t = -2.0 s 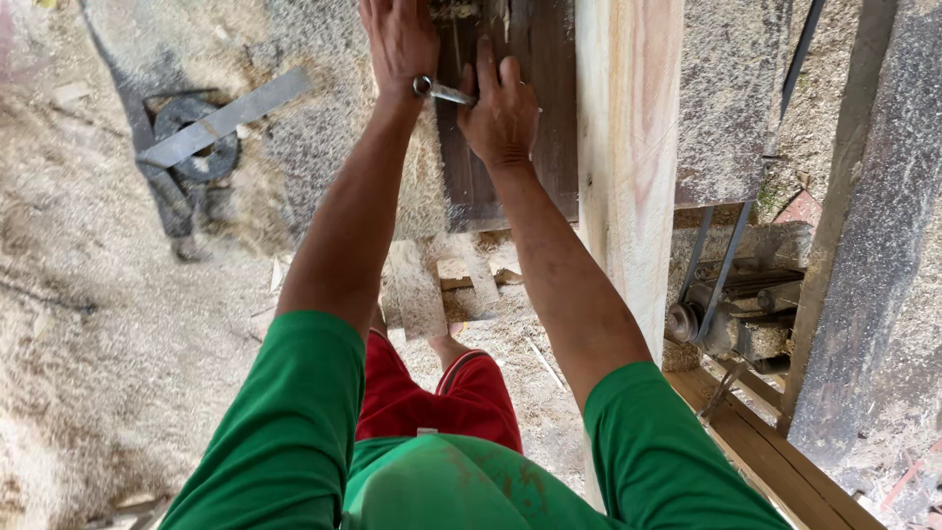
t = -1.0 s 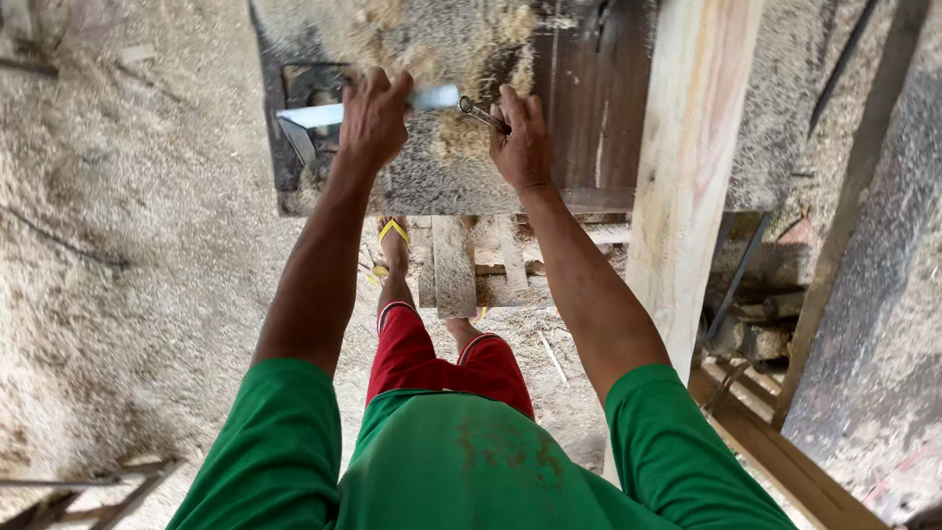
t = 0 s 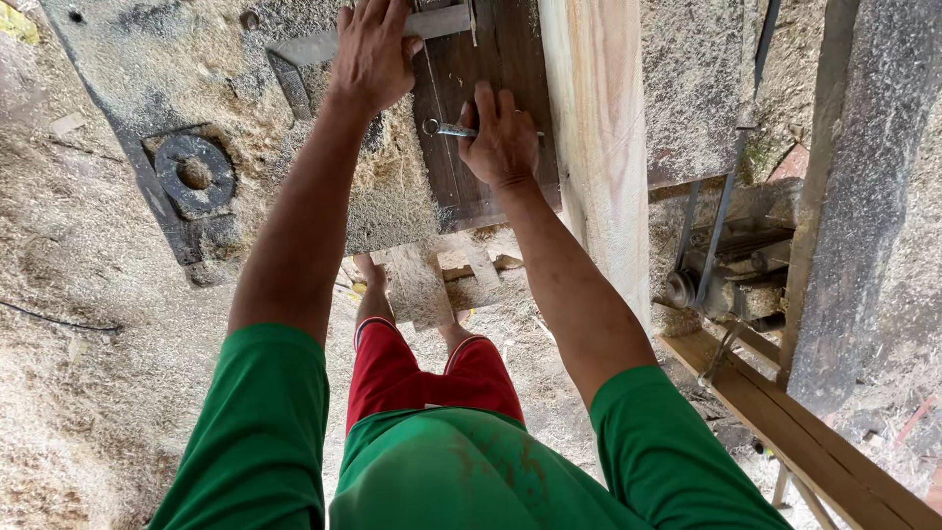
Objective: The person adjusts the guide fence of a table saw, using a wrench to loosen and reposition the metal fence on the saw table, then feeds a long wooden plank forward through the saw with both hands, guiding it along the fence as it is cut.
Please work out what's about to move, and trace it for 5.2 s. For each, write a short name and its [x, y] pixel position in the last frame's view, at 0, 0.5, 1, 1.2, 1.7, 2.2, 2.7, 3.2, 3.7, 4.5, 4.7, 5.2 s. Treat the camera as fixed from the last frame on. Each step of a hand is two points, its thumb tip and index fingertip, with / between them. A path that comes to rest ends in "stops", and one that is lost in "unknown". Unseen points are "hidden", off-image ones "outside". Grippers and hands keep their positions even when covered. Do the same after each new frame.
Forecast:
silver combination wrench: [458, 131] [456, 81] [458, 72] [460, 74] stops
left hand: [405, 41]/outside [413, 41]/[405, 7] [419, 45]/[409, 20] [420, 45]/[410, 21] [415, 47]/[404, 7] [412, 39]/[407, 2] [408, 42]/[405, 2] [417, 37]/outside [421, 36]/outside stops
right hand: [469, 106]/[480, 84] [466, 66]/[481, 12] [465, 57]/outside [466, 57]/outside [461, 65]/outside [462, 62]/[492, 4] [459, 65]/[478, 34] [460, 63]/[479, 30] [458, 62]/[482, 2] [447, 62]/outside [443, 62]/outside [436, 72]/outside

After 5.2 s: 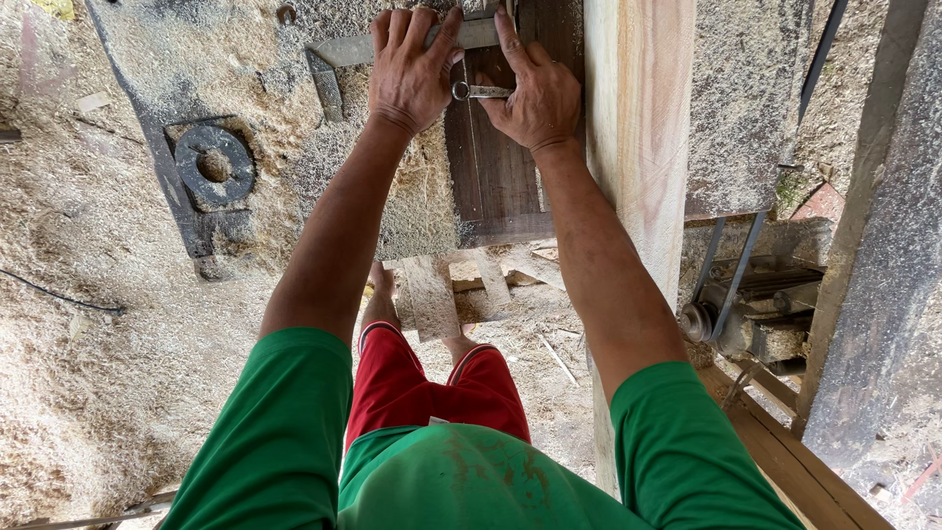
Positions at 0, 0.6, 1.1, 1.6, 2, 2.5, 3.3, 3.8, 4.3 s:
right hand: [469, 84]/[504, 12] [469, 81]/[503, 11] [469, 78]/[505, 10] [471, 77]/[507, 9] [471, 76]/[507, 8] [498, 66]/[530, 22] stops

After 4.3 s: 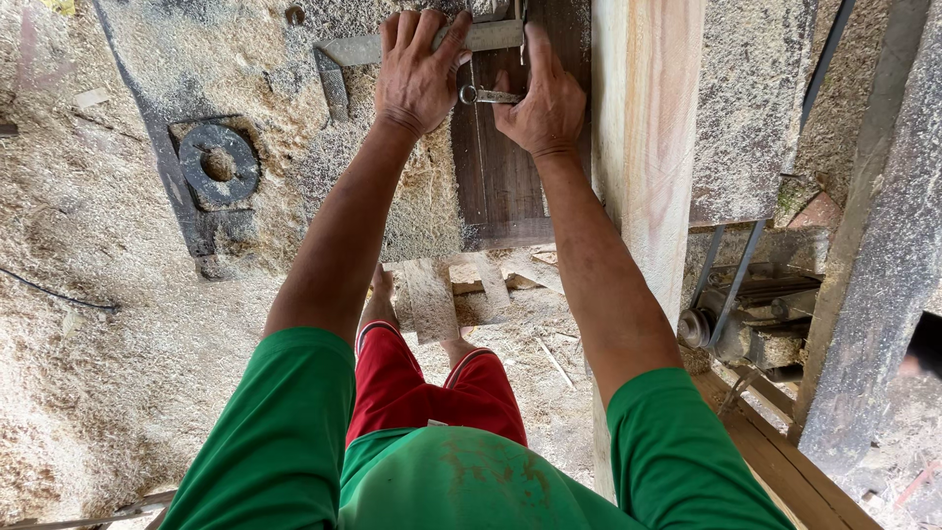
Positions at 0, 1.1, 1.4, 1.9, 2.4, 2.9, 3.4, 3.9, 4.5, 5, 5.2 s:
silver combination wrench: [497, 97] [492, 98] [490, 97] [490, 102] [485, 109] stops
right hand: [505, 72]/[532, 23] [490, 73]/[512, 14] [485, 73]/[511, 14] [482, 76]/[513, 25] [487, 78]/[510, 77] [489, 80]/[512, 76] [489, 81]/[512, 69] [489, 87]/[511, 61] [483, 88]/[507, 61] stops

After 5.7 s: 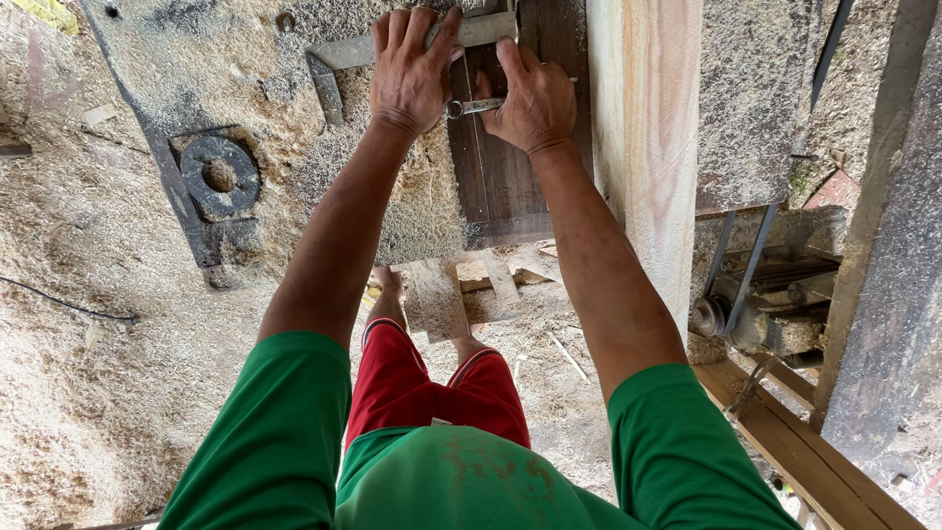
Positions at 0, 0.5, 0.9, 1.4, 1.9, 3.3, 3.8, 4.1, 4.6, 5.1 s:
silver combination wrench: [481, 105] [483, 106] [483, 108] [486, 106] [489, 107] [486, 195] [441, 187] [364, 160] [283, 97] outside
metal try square: [405, 44] [406, 45] [404, 45] [410, 44] [412, 44] [391, 172] [319, 196] [281, 209] [310, 199] [310, 199]
left hand: [458, 64]/[455, 4] [455, 62]/[455, 6] [452, 64]/[454, 9] [461, 63]/[460, 7] [464, 60]/[463, 6] [414, 144]/[447, 130] [378, 173]/[400, 155] [334, 180]/[355, 164] [259, 153]/[265, 112] [289, 57]/outside
right hand: [481, 78]/[504, 53] [481, 78]/[504, 55] [479, 82]/[502, 58] [483, 79]/[507, 56] [485, 78]/[509, 57] [495, 189]/[507, 178] [438, 186]/[435, 155] [390, 171]/[384, 144] [295, 113]/[299, 88] [329, 16]/outside

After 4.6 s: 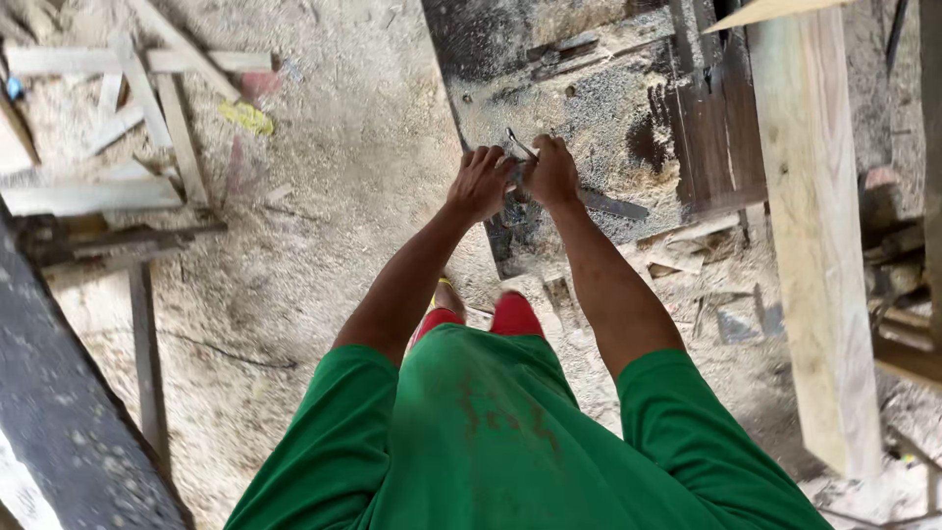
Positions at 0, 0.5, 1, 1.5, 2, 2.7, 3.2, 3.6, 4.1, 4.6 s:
silver combination wrench: [524, 149] [538, 80] [528, 105] [532, 109] [532, 110] [546, 124] [546, 124] [534, 131] [501, 132] [539, 128]
left hand: [504, 189]/[514, 160] [526, 123]/[527, 86] [512, 136]/[522, 99] [501, 142]/[524, 104] [496, 136]/[513, 117] [509, 54]/[564, 22] [514, 99]/[586, 85] [503, 120]/[573, 122] [501, 107]/[571, 122] [503, 107]/[572, 117]
right hand: [531, 158]/[537, 141] [552, 93]/[555, 70] [536, 104]/[544, 110] [528, 111]/[540, 120] [531, 109]/[543, 117] [536, 117]/[545, 134] [544, 122]/[548, 143] [533, 131]/[531, 158] [506, 130]/[479, 139] [532, 117]/[527, 155]

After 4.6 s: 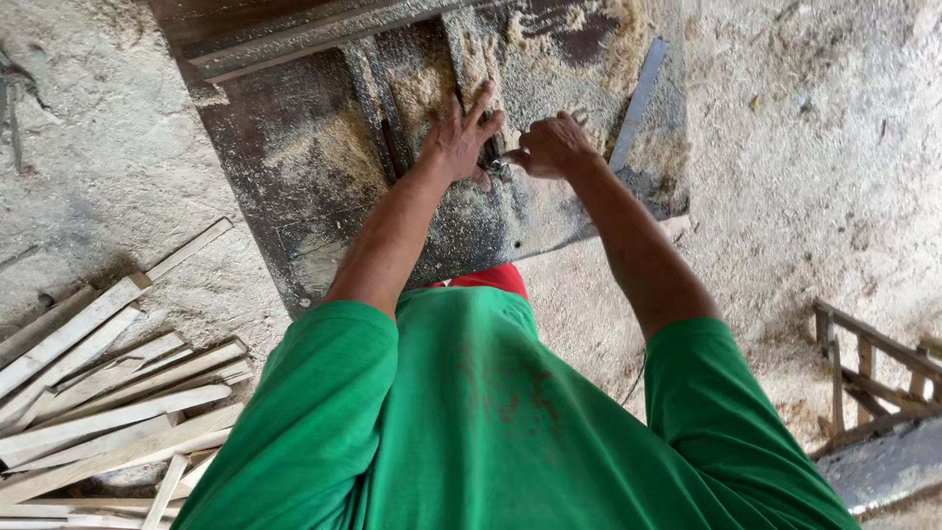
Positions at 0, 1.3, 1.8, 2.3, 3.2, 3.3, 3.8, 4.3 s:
silver combination wrench: [514, 155] [505, 165] [507, 162] [504, 152] [507, 167] [514, 169] [427, 188] [451, 179]
left hand: [491, 193]/[500, 112] [489, 192]/[495, 111] [490, 194]/[497, 109] [488, 191]/[495, 109] [492, 180]/[496, 105] [479, 162]/[484, 106] [400, 147]/[429, 130] [394, 136]/[433, 128]
right hand: [503, 163]/[539, 168] [502, 168]/[537, 182] [501, 164]/[541, 169] [497, 165]/[533, 152] [506, 165]/[529, 184] [508, 168]/[532, 178] [439, 182]/[428, 158] [427, 184]/[426, 170]

